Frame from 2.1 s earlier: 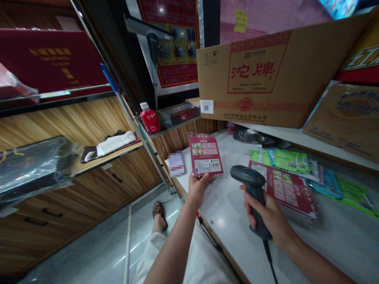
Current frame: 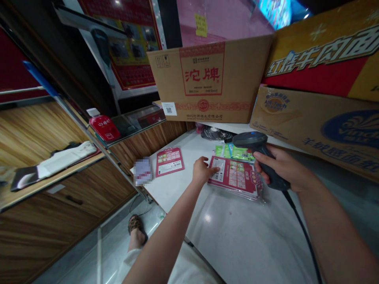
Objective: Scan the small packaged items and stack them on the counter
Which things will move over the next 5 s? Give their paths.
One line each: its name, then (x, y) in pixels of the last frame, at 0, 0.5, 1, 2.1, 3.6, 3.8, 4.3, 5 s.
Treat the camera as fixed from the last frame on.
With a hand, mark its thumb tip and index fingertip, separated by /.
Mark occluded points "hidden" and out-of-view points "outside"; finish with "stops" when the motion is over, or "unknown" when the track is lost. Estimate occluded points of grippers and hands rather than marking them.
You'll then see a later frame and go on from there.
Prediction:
black barcode scanner: (262, 155) (258, 156) (218, 180) (214, 186) (233, 166) (245, 159) stops
flat red packet: (233, 174) (211, 176) (155, 166) (154, 165) (155, 162) stops
flat red packet: hidden (232, 179) (232, 179) (232, 179) (232, 179) (232, 179) (231, 175) (225, 174)
left hand: (220, 169)/(209, 160) (196, 168)/(196, 167) (173, 178)/(166, 174) (173, 179)/(167, 173) (176, 180)/(175, 172) (186, 179)/(190, 174) (218, 174)/(207, 166) (209, 167)/(206, 165)
right hand: (250, 153)/(254, 156) (249, 155)/(254, 163) (209, 182)/(214, 183) (204, 186)/(206, 187) (221, 167)/(227, 169) (233, 162)/(239, 163) (233, 161)/(239, 162) (231, 161)/(235, 161)

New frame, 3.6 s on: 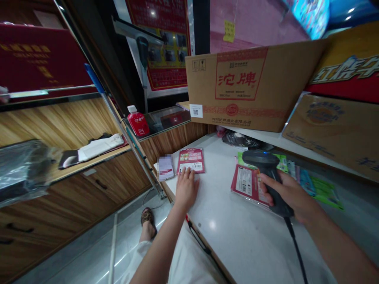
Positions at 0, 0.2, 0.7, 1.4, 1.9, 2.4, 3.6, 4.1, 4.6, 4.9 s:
black barcode scanner: (269, 175) (284, 170) (282, 170) (281, 171) (267, 181) (246, 192) (253, 188) (253, 189) (259, 182) (277, 174)
flat red packet: (255, 185) (255, 185) (266, 185) (257, 183) (202, 162) (194, 163) (191, 163) (192, 165) (191, 161) (192, 160)
left hand: (198, 180)/(197, 172) (209, 181)/(212, 176) (243, 181)/(231, 171) (234, 172)/(230, 169) (205, 179)/(198, 171) (201, 181)/(192, 174) (190, 168)/(188, 174) (203, 181)/(201, 173) (203, 180)/(198, 169) (212, 180)/(216, 175)
right hand: (256, 175)/(260, 178) (271, 171)/(274, 173) (268, 170)/(273, 173) (269, 170)/(270, 171) (256, 180)/(256, 180) (236, 192)/(237, 194) (241, 187)/(246, 191) (242, 187)/(246, 193) (248, 181)/(252, 183) (265, 174)/(269, 177)

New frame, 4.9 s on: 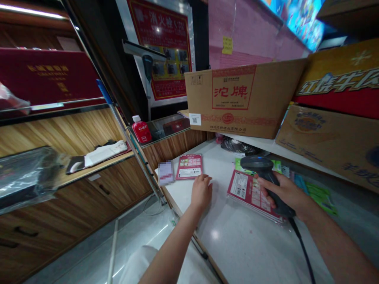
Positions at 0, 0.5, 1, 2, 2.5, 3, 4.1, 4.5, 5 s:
black barcode scanner: (266, 178) (264, 178) (269, 178) (242, 192) (245, 190) (247, 190) (269, 175) (270, 174) (267, 179)
flat red packet: (253, 192) (259, 192) (238, 180) (191, 165) (195, 166) (189, 168) stops
flat red packet: hidden hidden (258, 196) (258, 196) (258, 196) (258, 196) (258, 196) (255, 191) (231, 185)
left hand: (210, 185)/(213, 180) (237, 185)/(230, 176) (213, 175)/(212, 176) (197, 182)/(191, 177) (198, 182)/(193, 178) (186, 177)/(187, 183) (220, 184)/(223, 183) (238, 187)/(230, 178) (211, 181)/(211, 179)
right hand: (255, 178)/(261, 182) (254, 177)/(259, 182) (258, 176)/(262, 182) (231, 191)/(236, 197) (235, 188)/(241, 197) (236, 188)/(242, 198) (257, 171)/(260, 174) (258, 171)/(261, 174) (256, 176)/(258, 179)

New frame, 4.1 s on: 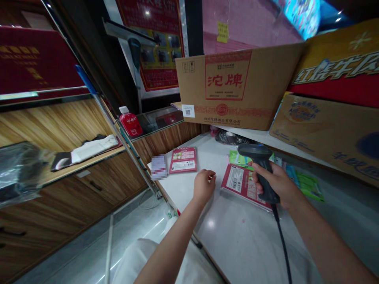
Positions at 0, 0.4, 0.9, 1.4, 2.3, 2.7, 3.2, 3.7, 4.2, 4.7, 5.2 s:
black barcode scanner: (262, 166) (262, 166) (259, 170) (235, 184) (232, 188) (232, 187) (234, 186) (236, 184) (241, 180) (257, 170) (257, 169)
flat red packet: (248, 185) (247, 183) (223, 178) (176, 156) (179, 157) (181, 157) (178, 161) stops
left hand: (214, 178)/(216, 176) (232, 179)/(223, 171) (205, 174)/(204, 172) (186, 173)/(180, 167) (189, 174)/(183, 167) (189, 174)/(184, 168) (183, 169)/(183, 174) (188, 175)/(190, 175) (191, 177)/(187, 170) (224, 176)/(221, 175) (223, 175)/(218, 171)
right hand: (250, 163)/(252, 166) (251, 163)/(253, 166) (248, 168)/(251, 170) (224, 184)/(230, 188) (223, 185)/(228, 193) (222, 185)/(227, 191) (224, 185)/(228, 189) (225, 181)/(229, 188) (231, 177)/(237, 186) (246, 167)/(251, 172) (247, 165)/(249, 168)

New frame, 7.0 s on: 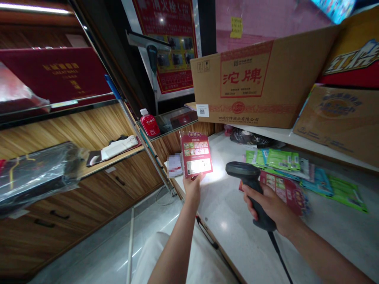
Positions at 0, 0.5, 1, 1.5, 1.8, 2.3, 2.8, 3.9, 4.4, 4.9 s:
black barcode scanner: (250, 189) (250, 188) (254, 186) (255, 185) (261, 180) (277, 171) (275, 172) (252, 186) (253, 185) (256, 184)
flat red packet: (275, 190) (275, 190) (275, 190) (275, 190) (275, 190) (268, 185) (261, 186) (207, 152) (208, 154) (200, 159)
left hand: (204, 172)/(199, 167) (204, 173)/(198, 167) (199, 165)/(197, 170) (204, 176)/(204, 171) (205, 175)/(205, 169) (243, 174)/(240, 171) (239, 177)/(237, 173) (209, 172)/(202, 167) (210, 173)/(203, 167) (200, 169)/(197, 168)
right hand: (240, 185)/(242, 190) (240, 184)/(241, 188) (243, 183)/(245, 186) (244, 182)/(246, 185) (251, 176)/(253, 182) (265, 167)/(267, 171) (262, 168)/(267, 181) (242, 182)/(246, 189) stops

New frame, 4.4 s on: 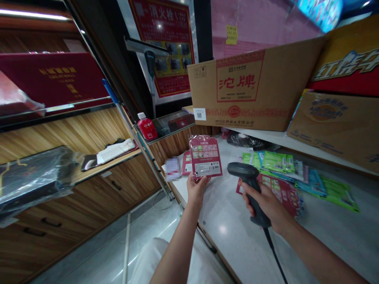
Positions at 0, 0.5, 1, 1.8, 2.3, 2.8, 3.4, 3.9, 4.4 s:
black barcode scanner: (250, 188) (252, 187) (254, 184) (273, 171) (276, 165) (276, 167) (250, 190) stops
flat red packet: (205, 157) (197, 162) (195, 161) (196, 160) (196, 160) (196, 160) hidden hidden hidden
flat red packet: (270, 192) (270, 192) (270, 192) (270, 192) (264, 186) (240, 172) (198, 155) (201, 155) (198, 162)
left hand: (207, 176)/(200, 170) (197, 173)/(195, 171) (201, 176)/(201, 177) (226, 181)/(228, 178) (242, 179)/(236, 172) (217, 174)/(215, 174) (202, 176)/(196, 171) (202, 176)/(195, 170) (199, 173)/(195, 172)
right hand: (240, 183)/(245, 192) (241, 183)/(245, 191) (244, 180)/(247, 187) (264, 169)/(264, 169) (269, 163)/(266, 165) (269, 170)/(268, 171) (238, 187)/(239, 189) stops

